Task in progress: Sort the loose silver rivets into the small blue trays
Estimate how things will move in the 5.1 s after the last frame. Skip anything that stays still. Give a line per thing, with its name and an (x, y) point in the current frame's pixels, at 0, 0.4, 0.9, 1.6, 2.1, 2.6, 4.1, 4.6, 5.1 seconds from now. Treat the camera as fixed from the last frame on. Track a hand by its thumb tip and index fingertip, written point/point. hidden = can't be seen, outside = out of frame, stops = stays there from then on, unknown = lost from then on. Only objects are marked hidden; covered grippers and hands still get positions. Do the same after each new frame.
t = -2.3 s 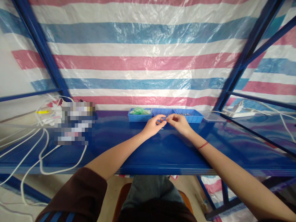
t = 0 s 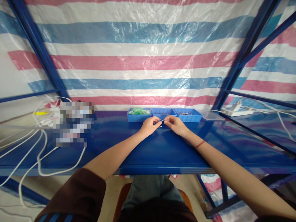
small blue plastic tray: (139, 116) (139, 116) (139, 116) (139, 116) (139, 116) (139, 116) (142, 130) (170, 124) (175, 123)
bunch of small green plastic bags: (139, 112) (139, 112) (139, 112) (139, 112) (139, 112) (139, 112) (141, 125) (162, 121) (163, 125)
silver rivet: hidden (159, 128) (159, 128) (161, 127) (163, 120) (163, 119) hidden hidden hidden
left hand: (161, 123)/(160, 121) (162, 119)/(162, 120) (162, 119)/(162, 119) (161, 127)/(159, 128) (162, 121)/(163, 119) (162, 120)/(162, 116) (140, 135)/(141, 124) (170, 132)/(165, 114) (169, 130)/(162, 113)
right hand: (164, 122)/(164, 122) (163, 121)/(162, 122) (163, 120)/(164, 120) (179, 113)/(178, 111) (163, 121)/(164, 123) (164, 121)/(164, 121) (149, 142)/(149, 123) (173, 122)/(175, 108) (171, 124)/(171, 106)

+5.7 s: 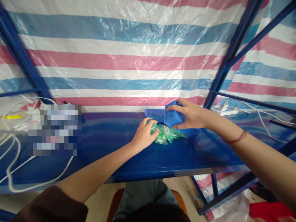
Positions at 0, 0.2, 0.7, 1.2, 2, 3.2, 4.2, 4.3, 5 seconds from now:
small blue plastic tray: (174, 115) (177, 104) (130, 110) (131, 116) (129, 116) stops
small blue plastic tray: (155, 115) (155, 115) (155, 115) (155, 115) (155, 115) (187, 121) (169, 123) (173, 123) (155, 95)
bunch of small green plastic bags: (166, 134) (167, 135) (153, 133) (152, 134) (158, 135) (162, 139) (162, 141) stops
small batch of silver rivets: hidden hidden hidden hidden hidden (184, 126) (170, 137) (171, 136) (172, 133)
left hand: (158, 130)/(158, 124) (162, 128)/(158, 115) (123, 117)/(128, 112) (126, 117)/(131, 114) (160, 144)/(158, 121) (162, 147)/(162, 136) (174, 142)/(176, 135) (175, 142)/(177, 135) (140, 116)/(140, 113)
right hand: (175, 129)/(167, 111) (173, 118)/(170, 93) (160, 143)/(155, 121) (150, 146)/(146, 131) (160, 128)/(159, 125) (196, 118)/(191, 121) (164, 128)/(170, 132) (168, 127)/(174, 132) (167, 98)/(167, 98)

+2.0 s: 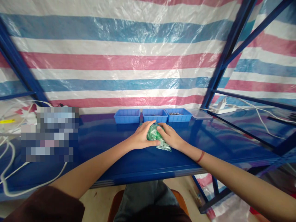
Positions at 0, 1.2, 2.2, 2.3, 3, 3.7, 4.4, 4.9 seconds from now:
small blue plastic tray: (155, 115) (186, 121) (168, 123) (172, 122) (152, 95) (153, 115) stops
small blue plastic tray: (178, 115) (178, 115) (178, 115) (178, 115) (178, 115) (178, 115) (185, 118) (189, 119)
bunch of small green plastic bags: (156, 136) (161, 139) (160, 142) (160, 142) (160, 142) (160, 142) (164, 141) (164, 142)
small batch of silver rivets: hidden (181, 126) (167, 137) (169, 136) stops
large batch of silver rivets: (175, 113) (175, 113) (175, 113) (175, 113) (175, 113) hidden hidden (189, 120)
left hand: (158, 144)/(156, 121) (161, 147)/(161, 136) (172, 142)/(174, 135) (173, 142)/(175, 134) (138, 117)/(138, 113) (136, 118)/(137, 117) (166, 148)/(167, 130) unknown
right hand: (158, 128)/(157, 126) (194, 117)/(189, 120) (162, 128)/(168, 133) (166, 127)/(172, 131) (165, 98)/(164, 97) (160, 118)/(159, 117) unknown

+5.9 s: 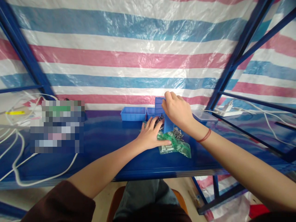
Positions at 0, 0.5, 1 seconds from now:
small blue plastic tray: (165, 113) (169, 114) (171, 113)
large batch of silver rivets: (160, 122) (165, 126) (167, 130)
left hand: (171, 144)/(164, 120) (171, 143)/(167, 123) (171, 142)/(168, 127)

